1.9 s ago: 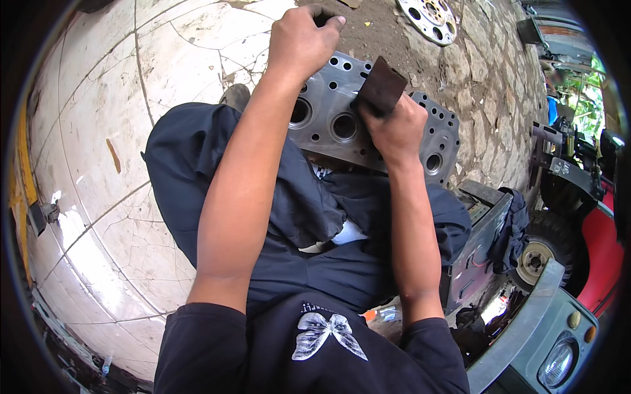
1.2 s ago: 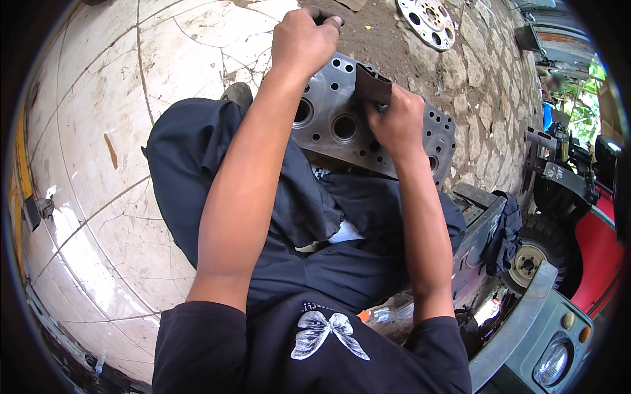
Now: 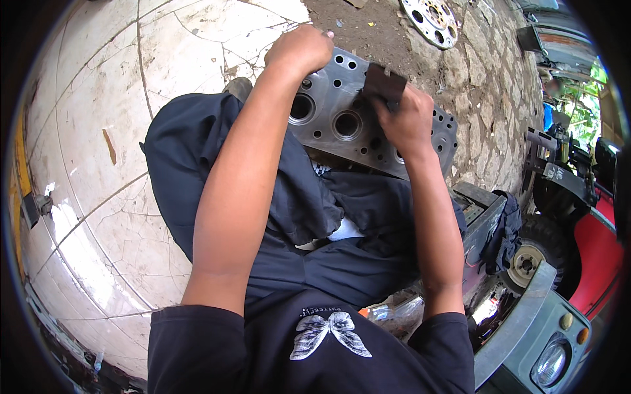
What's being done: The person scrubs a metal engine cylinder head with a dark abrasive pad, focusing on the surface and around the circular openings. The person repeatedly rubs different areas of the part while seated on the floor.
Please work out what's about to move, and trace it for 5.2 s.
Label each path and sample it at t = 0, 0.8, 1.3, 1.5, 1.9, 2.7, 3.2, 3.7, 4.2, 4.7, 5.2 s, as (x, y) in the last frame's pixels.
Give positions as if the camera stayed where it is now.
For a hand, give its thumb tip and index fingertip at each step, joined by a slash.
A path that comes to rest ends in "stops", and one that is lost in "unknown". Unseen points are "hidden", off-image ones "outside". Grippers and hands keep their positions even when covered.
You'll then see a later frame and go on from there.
dark brown abrasive pad: (385, 84) (446, 103) (451, 102) (450, 104) (447, 101) (364, 87) (376, 90) (376, 83) (377, 83) (385, 85) (464, 114)
left hand: (328, 35)/(313, 42) (342, 40)/(319, 44) (339, 55)/(312, 36) (349, 71)/(327, 40) (350, 60)/(322, 42) (349, 34)/(324, 44) (340, 30)/(321, 42) (343, 36)/(326, 46) (344, 37)/(327, 46) (340, 36)/(323, 46) (365, 71)/(336, 46)
right hand: (373, 98)/(375, 79) (412, 93)/(416, 93) (421, 87)/(426, 90) (422, 89)/(427, 92) (419, 87)/(424, 91) (360, 104)/(373, 84) (371, 96)/(375, 80) (373, 94)/(373, 71) (375, 96)/(371, 72) (376, 98)/(376, 76) (428, 101)/(432, 103)

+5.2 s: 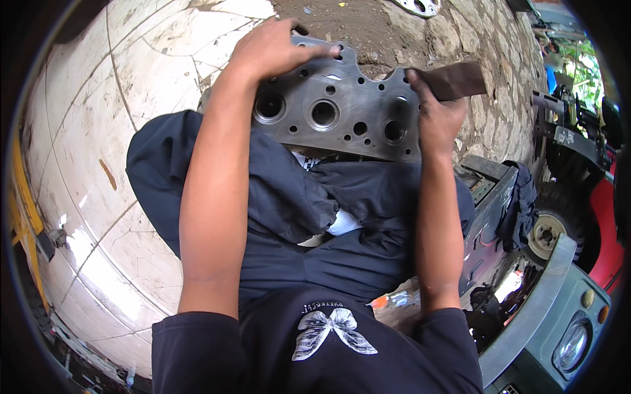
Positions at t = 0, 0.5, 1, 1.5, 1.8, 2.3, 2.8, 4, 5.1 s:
dark brown abrasive pad: (453, 81) (460, 80) (449, 75) (440, 68) (417, 64) (403, 64) (384, 66) (359, 82) (364, 86)
left hand: (335, 53)/(303, 34) (307, 28)/(278, 28) (311, 58)/(288, 29) (301, 29)/(278, 15) (316, 27)/(310, 26) (347, 66)/(345, 55) (332, 69)/(330, 53) (353, 55)/(343, 49) (297, 14)/(292, 20)
right hand: (410, 73)/(415, 74) (429, 65)/(435, 69) (417, 59)/(425, 64) (411, 56)/(419, 62) (381, 60)/(378, 55) (367, 64)/(359, 58) (394, 55)/(384, 45) (364, 62)/(365, 50) (355, 85)/(353, 72)

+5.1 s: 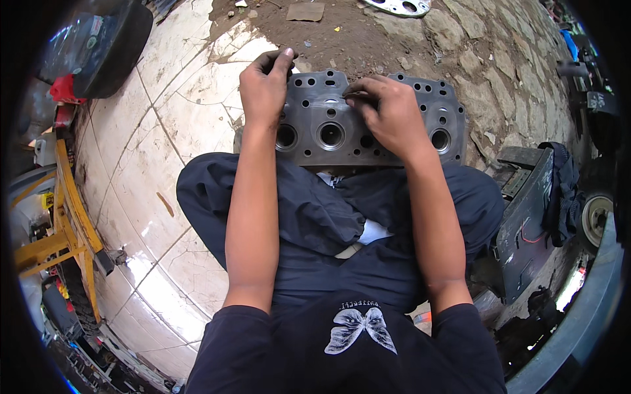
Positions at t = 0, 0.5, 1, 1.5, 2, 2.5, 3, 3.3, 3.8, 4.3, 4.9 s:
dark brown abrasive pad: (363, 98) (345, 96) (342, 92) (342, 90) (358, 91) (344, 92) (361, 94) (348, 96) (348, 93) (345, 92) (358, 93)
left hand: (289, 51)/(290, 56) (301, 56)/(285, 66) (307, 58)/(291, 68) (308, 53)/(296, 68) (303, 52)/(293, 67) (303, 53)/(296, 68) (298, 52)/(291, 70) stops
right hand: (355, 99)/(350, 88) (348, 97)/(339, 93) (346, 96)/(338, 90) (348, 93)/(338, 87) (352, 97)/(347, 83) (343, 98)/(335, 89) (352, 95)/(351, 85) (343, 99)/(342, 89) (342, 96)/(335, 85) (347, 93)/(339, 86) (354, 93)/(349, 84)

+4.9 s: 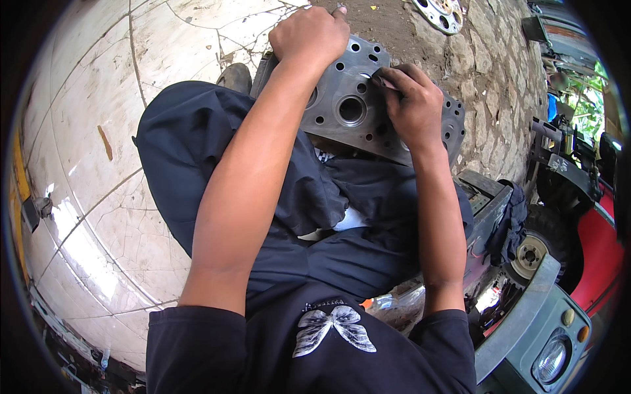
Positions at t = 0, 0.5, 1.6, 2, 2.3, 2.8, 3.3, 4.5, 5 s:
dark brown abrasive pad: (386, 83) (374, 75) (376, 75) (376, 74) (376, 80) (378, 70) (424, 91) (437, 88) (434, 84)
left hand: (338, 12)/(316, 25) (344, 12)/(321, 26) (341, 10)/(321, 26) (343, 12)/(321, 27) (345, 12)/(323, 28) (339, 17)/(324, 27) (351, 32)/(328, 23) (345, 43)/(323, 16) (356, 71)/(322, 18)
right hand: (382, 81)/(382, 70) (374, 78)/(369, 65) (375, 76)/(374, 64) (373, 74)/(370, 64) (376, 85)/(373, 70) (375, 78)/(373, 66) (408, 86)/(415, 79) (430, 77)/(434, 78) (424, 74)/(430, 74)

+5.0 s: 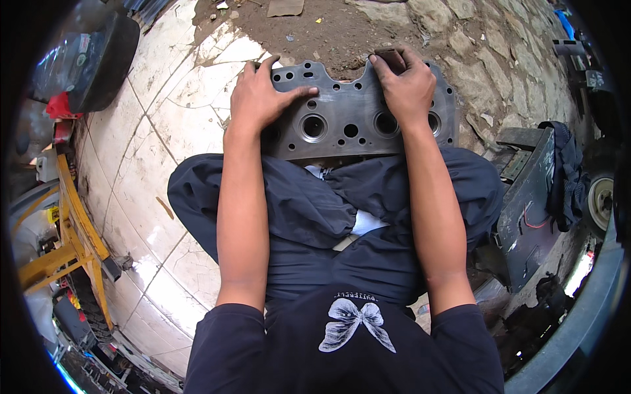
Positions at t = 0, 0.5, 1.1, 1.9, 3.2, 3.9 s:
dark brown abrasive pad: (391, 60) (332, 87) (325, 80) (328, 85) (400, 58) (401, 57)
left hand: (316, 90)/(273, 61) (289, 53)/(281, 65) (294, 50)/(291, 63) (301, 51)/(291, 64) (303, 69)/(261, 59) (298, 67)/(265, 48)
right hand: (374, 57)/(383, 53) (325, 97)/(324, 76) (331, 94)/(328, 78) (331, 93)/(325, 82) (382, 52)/(390, 53) (382, 51)/(389, 51)

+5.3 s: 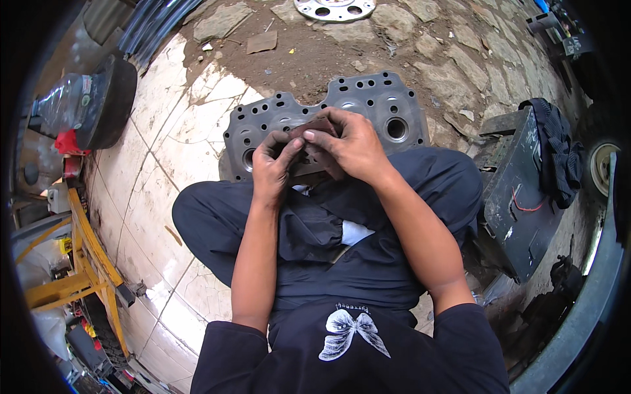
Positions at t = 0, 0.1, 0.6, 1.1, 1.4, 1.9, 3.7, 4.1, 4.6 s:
dark brown abrasive pad: (317, 139) (319, 138) (326, 141) (327, 147) (322, 154) (323, 149) (411, 99) (408, 101) (413, 103)
left hand: (298, 141)/(294, 141) (299, 142)/(298, 139) (310, 142)/(311, 137) (305, 138)/(306, 133) (302, 141)/(307, 137) (305, 143)/(300, 133) (323, 151)/(314, 136) stops
right hand: (305, 137)/(310, 126) (305, 136)/(312, 126) (313, 134)/(317, 127) (317, 138)/(312, 127) (327, 141)/(312, 128) (309, 143)/(311, 135) (403, 104)/(405, 87) (404, 105)/(404, 89) (403, 103)/(406, 94)

